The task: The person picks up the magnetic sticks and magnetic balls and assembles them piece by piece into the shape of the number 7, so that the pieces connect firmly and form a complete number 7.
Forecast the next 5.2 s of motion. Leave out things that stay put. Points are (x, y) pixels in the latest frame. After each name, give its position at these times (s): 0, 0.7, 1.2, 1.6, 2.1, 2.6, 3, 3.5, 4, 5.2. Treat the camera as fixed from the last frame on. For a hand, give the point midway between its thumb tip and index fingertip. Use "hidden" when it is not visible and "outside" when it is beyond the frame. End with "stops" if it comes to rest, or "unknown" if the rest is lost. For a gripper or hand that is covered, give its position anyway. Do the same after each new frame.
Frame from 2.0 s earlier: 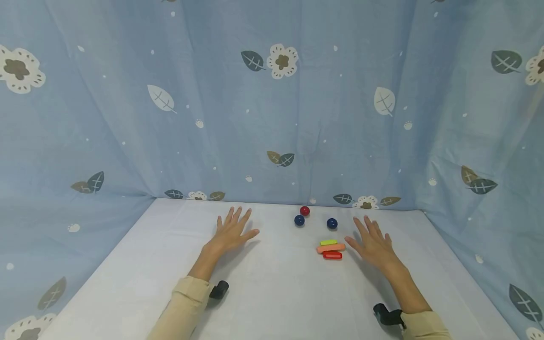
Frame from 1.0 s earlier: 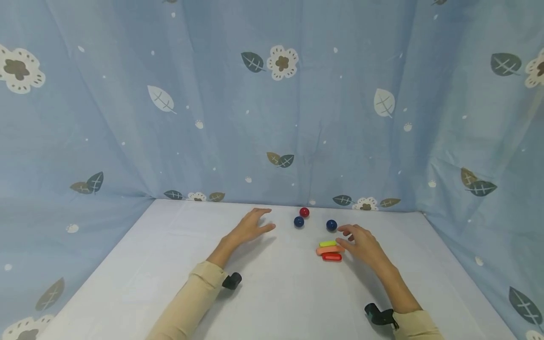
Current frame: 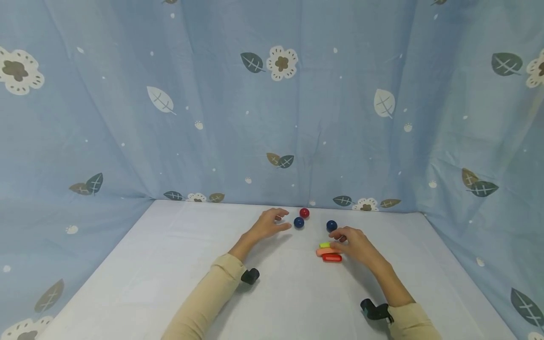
blue magnetic ball: (299, 223) (299, 223) (299, 222) (300, 222) (299, 223) (294, 224) (284, 223) (276, 224) (269, 226) (258, 237)
left hand: (288, 220) (298, 221) (301, 222) (302, 224) (301, 224) (295, 226) (285, 225) (276, 225) (269, 228) (258, 240)

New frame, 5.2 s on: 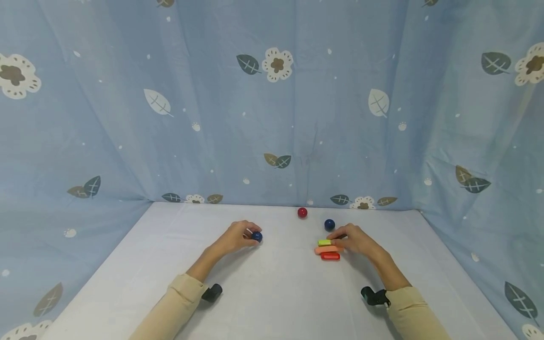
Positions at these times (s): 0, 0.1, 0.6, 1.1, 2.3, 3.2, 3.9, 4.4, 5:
right hand: (330, 244) (330, 244) (330, 243) (330, 243) (329, 243) (328, 243) (326, 241) (324, 240) (320, 239)

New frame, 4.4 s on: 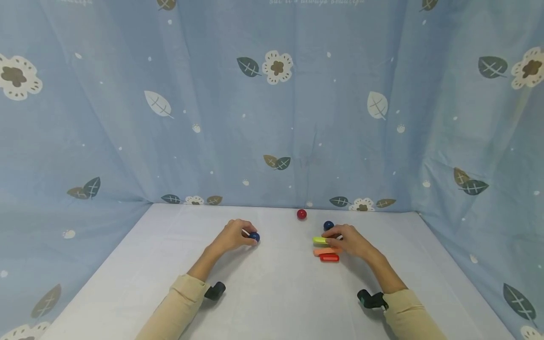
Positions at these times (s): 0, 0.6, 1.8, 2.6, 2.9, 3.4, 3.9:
yellow magnetic stick: (321, 241) (317, 239) (308, 241) (301, 243) (298, 244) (291, 244) (286, 243)
right hand: (324, 242) (319, 241) (310, 242) (302, 243) (299, 244) (292, 245) (286, 243)

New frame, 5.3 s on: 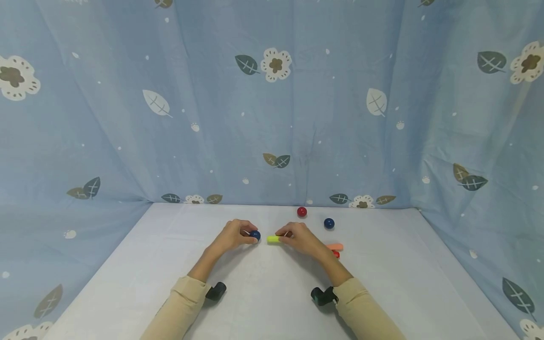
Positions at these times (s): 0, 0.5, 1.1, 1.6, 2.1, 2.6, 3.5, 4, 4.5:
right hand: (276, 239) (272, 239) (270, 237) (270, 236) (272, 237) (275, 238) (286, 239) (296, 239) (303, 239)

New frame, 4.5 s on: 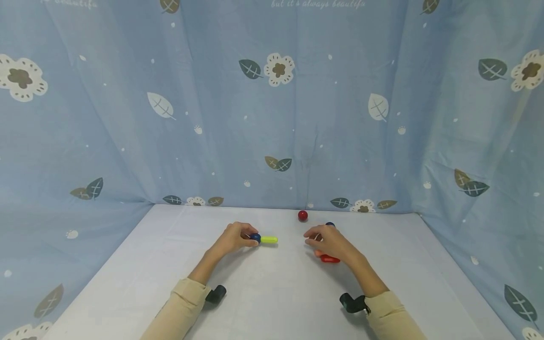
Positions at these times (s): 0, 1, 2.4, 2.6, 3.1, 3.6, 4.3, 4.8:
right hand: (304, 242) (316, 243) (329, 235) (330, 232) (330, 228) (329, 226) stops

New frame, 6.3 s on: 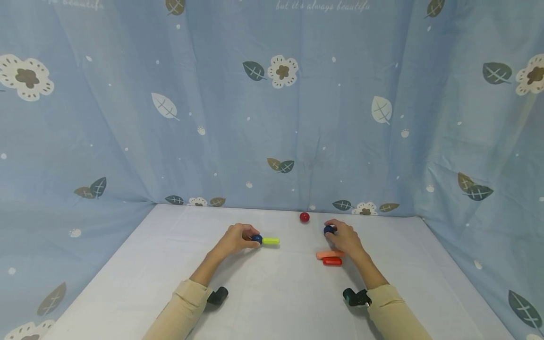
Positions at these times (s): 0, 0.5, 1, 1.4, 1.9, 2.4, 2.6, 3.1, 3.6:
blue magnetic ball: (329, 230) (326, 229) (323, 229) (320, 228) (317, 231) (313, 234) (311, 235) (309, 237) (306, 241)
right hand: (326, 231) (323, 230) (320, 230) (316, 230) (312, 233) (309, 235) (308, 236) (306, 238) (303, 243)

